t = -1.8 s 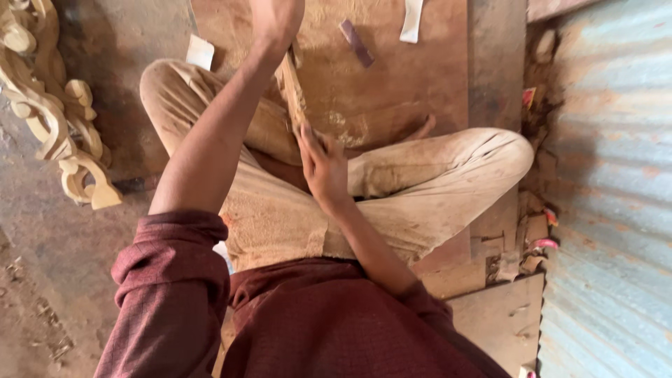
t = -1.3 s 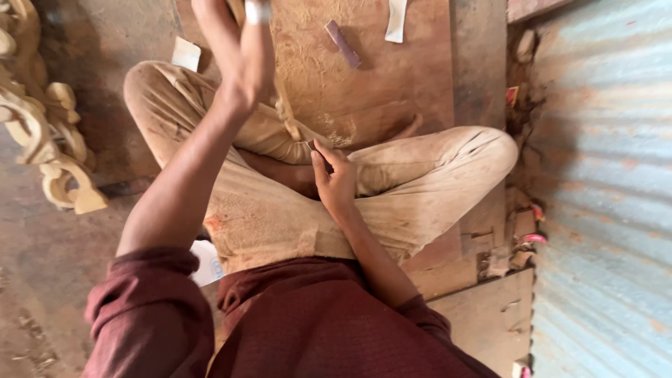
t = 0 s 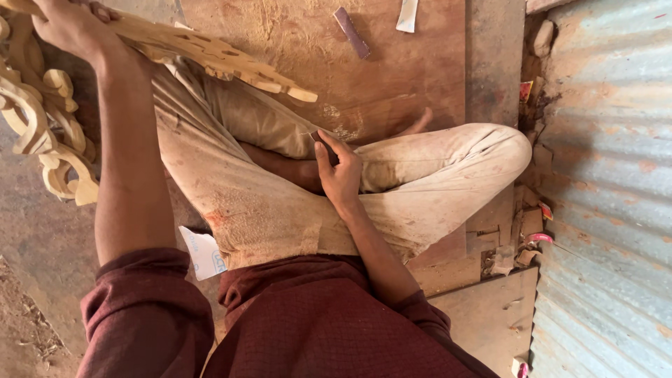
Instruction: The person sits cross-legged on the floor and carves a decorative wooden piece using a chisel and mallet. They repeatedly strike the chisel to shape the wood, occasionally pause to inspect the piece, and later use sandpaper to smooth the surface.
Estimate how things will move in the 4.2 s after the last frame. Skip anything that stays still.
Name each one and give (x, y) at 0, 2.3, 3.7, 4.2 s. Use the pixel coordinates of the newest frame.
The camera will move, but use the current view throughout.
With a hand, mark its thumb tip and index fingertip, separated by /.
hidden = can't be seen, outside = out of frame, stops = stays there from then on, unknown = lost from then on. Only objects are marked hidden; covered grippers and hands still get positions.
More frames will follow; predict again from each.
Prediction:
folded dark sandpaper strip: (324, 147) (318, 74) (323, 74) (329, 62)
right hand: (317, 144)/(320, 131) (296, 67)/(306, 44) (312, 65)/(324, 24) (314, 61)/(318, 33)

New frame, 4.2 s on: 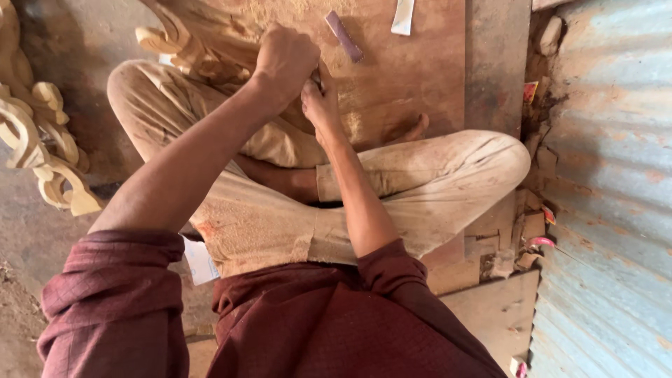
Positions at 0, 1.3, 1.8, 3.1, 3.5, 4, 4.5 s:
folded dark sandpaper strip: (316, 80) (317, 89) (345, 101) (312, 84) (311, 85) (308, 85) (311, 73)
right hand: (300, 79)/(304, 49) (302, 75)/(314, 46) (346, 97)/(336, 90) (309, 79)/(313, 36) (308, 78)/(311, 42) (302, 75)/(309, 42) (302, 73)/(308, 39)

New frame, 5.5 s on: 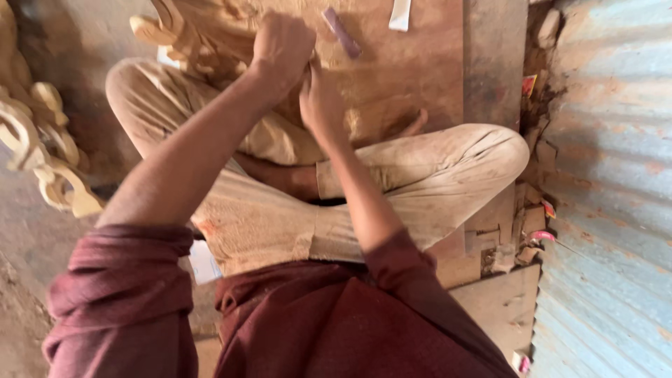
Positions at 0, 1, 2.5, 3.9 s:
right hand: (300, 67)/(305, 33) (296, 74)/(309, 47) (298, 80)/(312, 49) (295, 76)/(308, 45)

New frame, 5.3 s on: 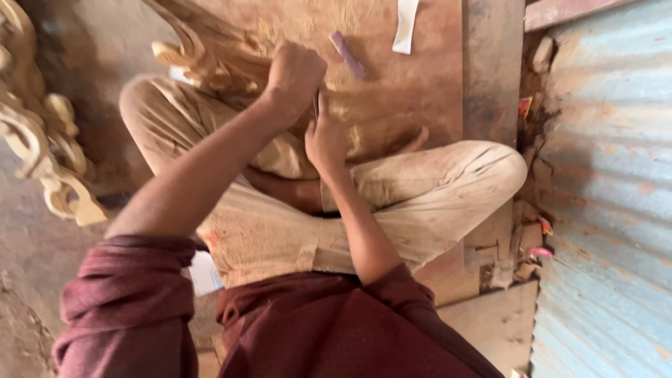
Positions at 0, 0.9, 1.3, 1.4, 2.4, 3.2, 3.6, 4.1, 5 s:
carved wooden ornament piece: (229, 57) (220, 65) (236, 70) (233, 70) (232, 62) (222, 52) (226, 52) (271, 69) (295, 85)
folded dark sandpaper strip: (316, 105) (300, 108) (309, 119) (312, 110) (313, 90) (308, 101) (312, 85) (345, 112) (358, 110)
left hand: (307, 78)/(305, 79) (272, 108)/(268, 101) (281, 103)/(286, 97) (292, 101)/(292, 95) (293, 79)/(298, 69) (291, 64)/(295, 60) (292, 67)/(293, 59) (293, 69)/(288, 67) (253, 73)/(272, 75)
right hand: (309, 97)/(322, 66) (299, 117)/(308, 82) (304, 118)/(318, 82) (303, 116)/(320, 83) (302, 102)/(316, 73) (312, 116)/(313, 73) (315, 98)/(311, 62) (346, 131)/(350, 95) (351, 121)/(359, 94)

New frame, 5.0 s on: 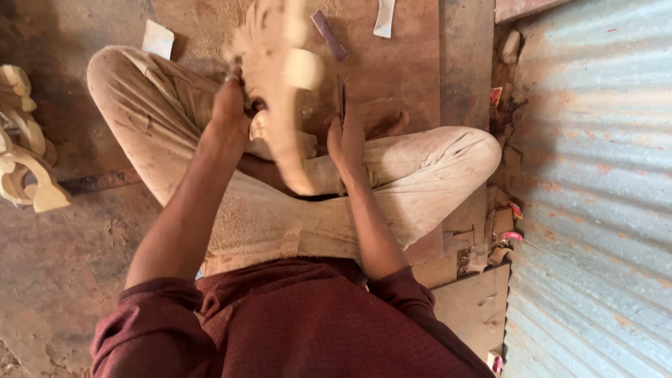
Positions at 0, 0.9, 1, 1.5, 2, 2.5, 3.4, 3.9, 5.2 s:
carved wooden ornament piece: (278, 73) (174, 77) (148, 63) (193, 38) (201, 18) (214, 16) (212, 14) (206, 14) (211, 18)
folded dark sandpaper strip: (341, 100) (350, 101) (354, 90) (333, 64) (315, 59) (318, 63) (315, 63) (316, 57) (315, 71)
left hand: (234, 60)/(254, 63) (256, 59)/(257, 46) (249, 49)/(250, 42) (277, 55)/(276, 53) (287, 54)/(288, 41) (293, 54)/(288, 44) (294, 53)/(294, 45) (295, 53)/(292, 45) (294, 62)/(289, 45)
right hand: (335, 110)/(342, 84) (345, 95)/(357, 73) (351, 92)/(361, 69) (334, 61)/(346, 37) (314, 44)/(315, 16) (321, 40)/(315, 32) (317, 46)/(313, 43) (313, 48)/(312, 42) (318, 49)/(317, 36)

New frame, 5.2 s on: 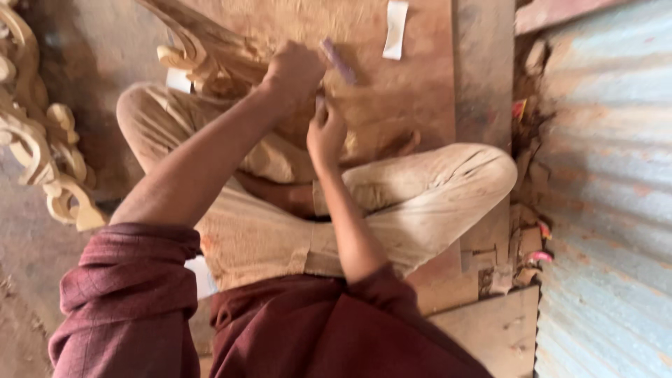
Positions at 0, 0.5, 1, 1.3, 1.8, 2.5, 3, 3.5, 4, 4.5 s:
folded dark sandpaper strip: (320, 103) (322, 93) (324, 96) (323, 95) (320, 102) (324, 97) (321, 102) (324, 92) (317, 102) (331, 93)
left hand: (303, 92)/(298, 77) (304, 83)/(304, 74) (307, 80)/(308, 73) (307, 86)/(304, 78) (310, 79)/(311, 72) (307, 84)/(306, 77) (306, 82)/(308, 74) (308, 79)/(306, 73) (305, 88)/(304, 78) (294, 86)/(289, 82)

